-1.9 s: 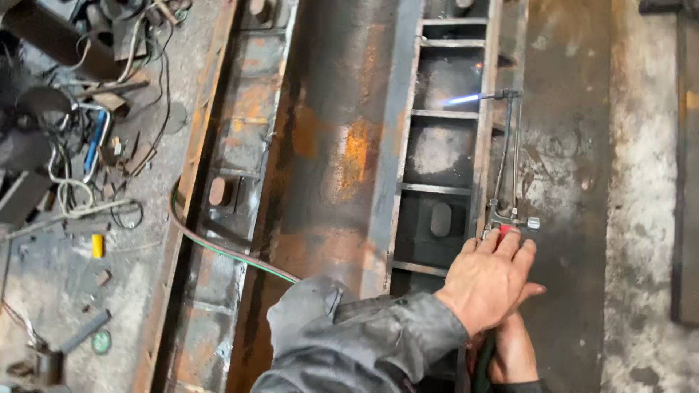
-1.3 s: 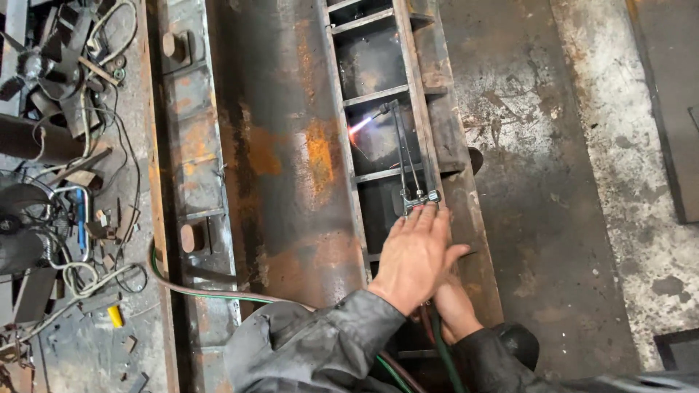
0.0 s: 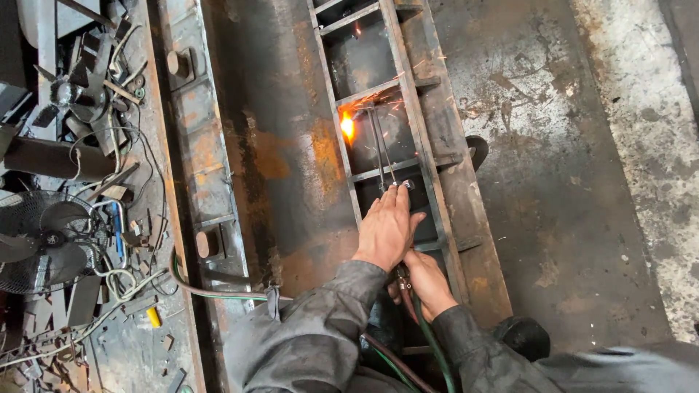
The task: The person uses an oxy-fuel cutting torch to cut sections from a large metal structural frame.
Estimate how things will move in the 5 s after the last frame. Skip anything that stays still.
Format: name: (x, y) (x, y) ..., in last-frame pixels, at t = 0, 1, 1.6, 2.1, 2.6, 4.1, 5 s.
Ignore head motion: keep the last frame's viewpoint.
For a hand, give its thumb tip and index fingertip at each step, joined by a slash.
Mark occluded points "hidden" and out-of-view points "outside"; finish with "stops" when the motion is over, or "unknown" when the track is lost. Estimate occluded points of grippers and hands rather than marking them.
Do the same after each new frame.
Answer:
oxy-fuel cutting torch: (391, 186) (386, 179) (378, 178) (381, 180) (380, 183) stops
left hand: (422, 215)/(401, 184) (422, 209)/(400, 174) (417, 208)/(393, 171) (415, 210)/(400, 175) (410, 202)/(400, 180) (403, 197)/(400, 181) (402, 196)/(398, 183)

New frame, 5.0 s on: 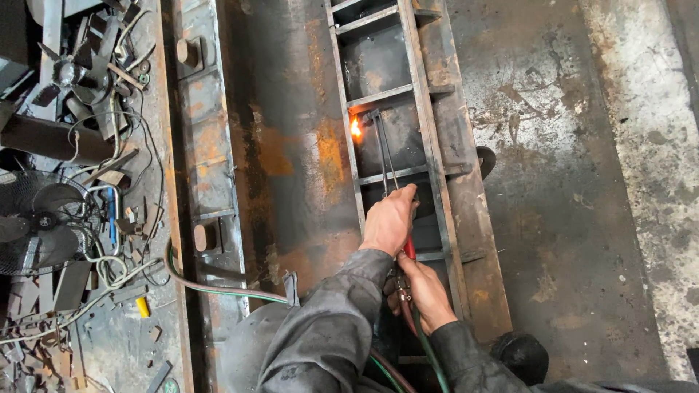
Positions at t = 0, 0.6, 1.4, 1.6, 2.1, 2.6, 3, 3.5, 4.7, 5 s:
left hand: (415, 202)/(412, 189) (414, 202)/(412, 188) (413, 203)/(411, 190) (413, 202)/(411, 190) (414, 205)/(411, 189) (410, 205)/(412, 187) (407, 205)/(411, 188) stops

